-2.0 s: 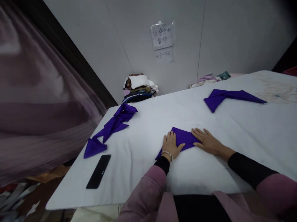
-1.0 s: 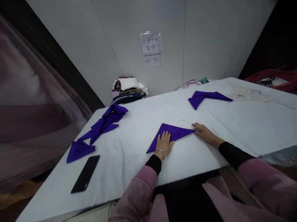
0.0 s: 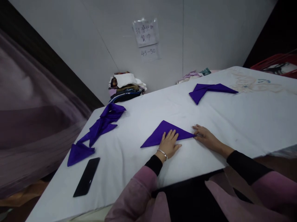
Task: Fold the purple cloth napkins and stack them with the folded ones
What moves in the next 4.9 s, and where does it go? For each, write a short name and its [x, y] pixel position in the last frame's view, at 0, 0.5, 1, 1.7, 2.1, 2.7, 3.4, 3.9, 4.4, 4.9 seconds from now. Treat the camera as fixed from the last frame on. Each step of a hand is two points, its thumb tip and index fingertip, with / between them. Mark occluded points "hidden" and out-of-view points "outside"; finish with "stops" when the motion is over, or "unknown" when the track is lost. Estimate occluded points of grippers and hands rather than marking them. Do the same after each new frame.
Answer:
right hand: [194, 137]/[195, 137] [195, 136]/[195, 138] [195, 136]/[196, 138] [184, 150]/[181, 135] [183, 152]/[180, 137] [184, 151]/[181, 138] stops

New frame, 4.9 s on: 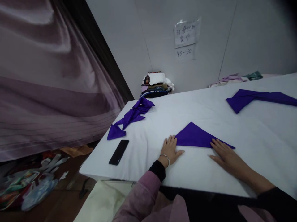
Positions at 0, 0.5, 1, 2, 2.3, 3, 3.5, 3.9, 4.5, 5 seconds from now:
purple cloth napkin: [195, 137] [195, 136] [195, 136] [201, 141] [203, 144] [202, 147] [202, 149] [202, 149] [202, 147] [205, 142]
left hand: [184, 151]/[178, 138] [187, 145]/[183, 133] [187, 147]/[184, 134] [192, 168]/[197, 166] [203, 161]/[203, 161] [180, 145]/[187, 141] [185, 142]/[182, 144] [186, 141]/[181, 140] [185, 141]/[188, 141] [183, 141]/[190, 142]
right hand: [211, 157]/[209, 143] [210, 156]/[208, 143] [210, 156]/[208, 143] [201, 169]/[194, 152] [204, 170]/[196, 163] [208, 172]/[198, 165] [212, 181]/[196, 166] [211, 181]/[195, 168] [208, 176]/[199, 171] [214, 141]/[212, 141]

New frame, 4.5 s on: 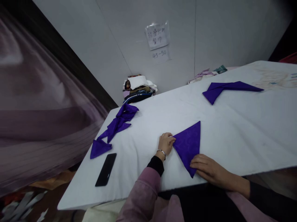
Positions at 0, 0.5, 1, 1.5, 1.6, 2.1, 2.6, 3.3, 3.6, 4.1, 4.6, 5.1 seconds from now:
purple cloth napkin: [189, 143] [191, 138] [190, 135] stops
left hand: [174, 141]/[177, 140] [172, 141]/[178, 141] [177, 137]/[175, 140] [176, 135]/[174, 139] [176, 135]/[173, 139] [175, 134]/[174, 139] stops
right hand: [197, 171]/[189, 168] [197, 135]/[196, 135] [198, 127]/[198, 119] [200, 126]/[198, 117] [200, 125]/[198, 117] [200, 125]/[197, 117] [200, 125]/[196, 118] [199, 124]/[196, 118] [199, 123]/[196, 119] [198, 123]/[197, 121] stops

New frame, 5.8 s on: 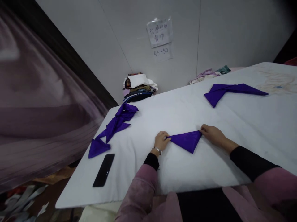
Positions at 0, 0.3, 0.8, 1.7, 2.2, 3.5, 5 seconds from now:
purple cloth napkin: [188, 140] [187, 140] [188, 141] [189, 141] [189, 141] [183, 142] [176, 142]
left hand: [170, 138]/[170, 137] [168, 140]/[168, 137] [167, 140]/[168, 140] [173, 140]/[172, 139] [171, 139]/[170, 137] [174, 148]/[179, 143] [161, 133]/[159, 133]
right hand: [200, 130]/[201, 132] [201, 131]/[201, 132] [201, 132]/[198, 131] [201, 132]/[199, 132] [201, 132]/[200, 133] [201, 154]/[201, 156] [177, 129]/[175, 127]

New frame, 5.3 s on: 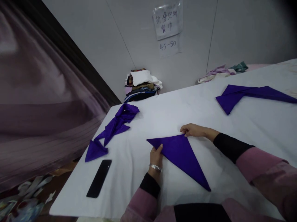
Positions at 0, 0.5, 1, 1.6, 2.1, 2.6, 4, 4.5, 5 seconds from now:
purple cloth napkin: [180, 155] [188, 159] [189, 159] [188, 160] [189, 160] [188, 157] stops
left hand: [163, 143]/[161, 141] [178, 157]/[181, 149] [188, 172]/[197, 166] [189, 174]/[197, 169] [190, 173]/[198, 169] [190, 172]/[198, 169] [190, 171]/[199, 163] [201, 183]/[200, 166] [205, 179]/[201, 163]
right hand: [186, 137]/[181, 134] [186, 136]/[181, 134] [187, 134]/[183, 134] [188, 134]/[183, 134] [185, 133]/[183, 133] [191, 134]/[189, 134] [209, 181]/[206, 184] [213, 190]/[203, 184] [208, 193]/[204, 183]

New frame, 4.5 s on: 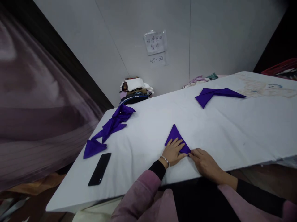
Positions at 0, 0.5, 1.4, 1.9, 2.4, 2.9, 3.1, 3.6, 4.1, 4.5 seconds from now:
purple cloth napkin: [176, 140] [176, 139] [175, 147] [175, 146] stops
left hand: [186, 155]/[185, 144] [189, 152]/[186, 143] [167, 145]/[162, 136] [190, 160]/[191, 147] [186, 157]/[190, 148] [186, 157]/[190, 148] [186, 157]/[190, 148] [185, 158]/[192, 151] [187, 159]/[191, 150] [189, 160]/[193, 149]
right hand: [195, 159]/[188, 157] [191, 161]/[188, 155] [196, 149]/[192, 149] [198, 147]/[193, 146] [197, 144]/[194, 145] [197, 146]/[194, 144] [196, 145]/[193, 145] [196, 143]/[195, 144] [183, 168]/[183, 148] [189, 163]/[188, 145]

